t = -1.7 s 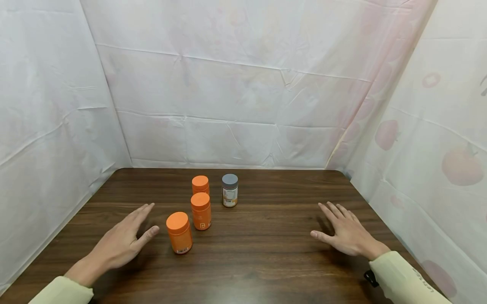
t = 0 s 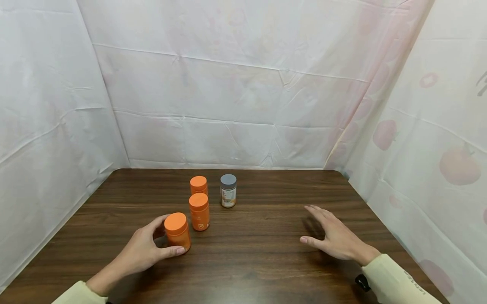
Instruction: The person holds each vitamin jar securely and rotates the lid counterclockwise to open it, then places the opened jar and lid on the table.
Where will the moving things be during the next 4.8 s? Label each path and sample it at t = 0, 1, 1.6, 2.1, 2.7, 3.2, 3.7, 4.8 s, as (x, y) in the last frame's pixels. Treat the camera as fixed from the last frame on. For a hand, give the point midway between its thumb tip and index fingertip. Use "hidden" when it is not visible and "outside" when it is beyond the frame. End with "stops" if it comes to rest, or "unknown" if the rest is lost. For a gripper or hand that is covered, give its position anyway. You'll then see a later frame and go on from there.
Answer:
orange vitamin jar: (179, 237) (178, 237) (180, 238) (188, 240) (198, 241) (206, 240) (211, 240) (223, 242)
orange jar lid: (176, 223) (175, 222) (178, 223) (188, 225) (201, 226) (210, 227) (218, 228) (233, 232)
left hand: (177, 233) (180, 237) (182, 239) (190, 240) (202, 243) (210, 243) (215, 245) (229, 250)

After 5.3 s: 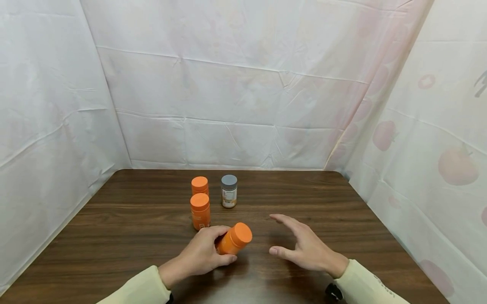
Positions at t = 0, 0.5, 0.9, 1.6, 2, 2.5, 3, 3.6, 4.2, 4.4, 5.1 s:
orange vitamin jar: (231, 242) (237, 242) (239, 243) stops
orange jar lid: (242, 234) (248, 234) (250, 236) (253, 236) stops
left hand: (236, 249) (241, 251) (243, 252) stops
right hand: (269, 233) (265, 235) (259, 236) (248, 238) stops

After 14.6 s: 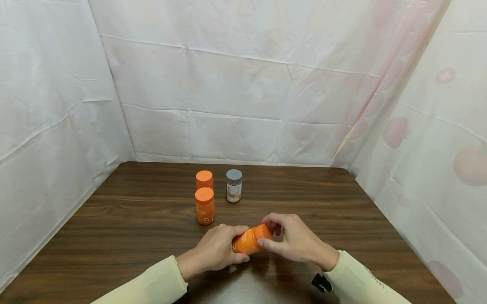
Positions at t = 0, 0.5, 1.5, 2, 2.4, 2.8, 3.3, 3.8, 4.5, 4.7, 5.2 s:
orange jar lid: (263, 233) (263, 235) (265, 234) (264, 232) (263, 233) (265, 234) (268, 232) (271, 229) (275, 229) stops
right hand: (257, 239) (259, 239) (255, 236) (257, 237) (257, 239) (258, 239) (263, 237) (266, 234) (271, 234) stops

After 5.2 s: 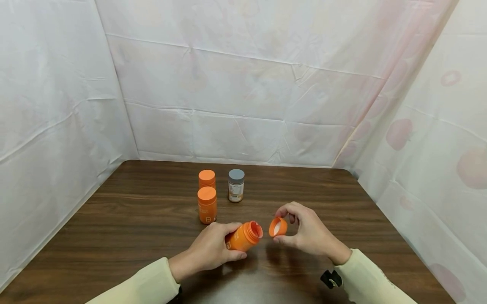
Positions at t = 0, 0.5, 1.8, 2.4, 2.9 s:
orange vitamin jar: (244, 236) (242, 236) (225, 228) (219, 226) (215, 221)
orange jar lid: (278, 227) (281, 225) (293, 206) (296, 210) (297, 212)
left hand: (246, 247) (244, 246) (228, 234) (222, 233) (217, 228)
right hand: (275, 231) (280, 229) (294, 209) stops

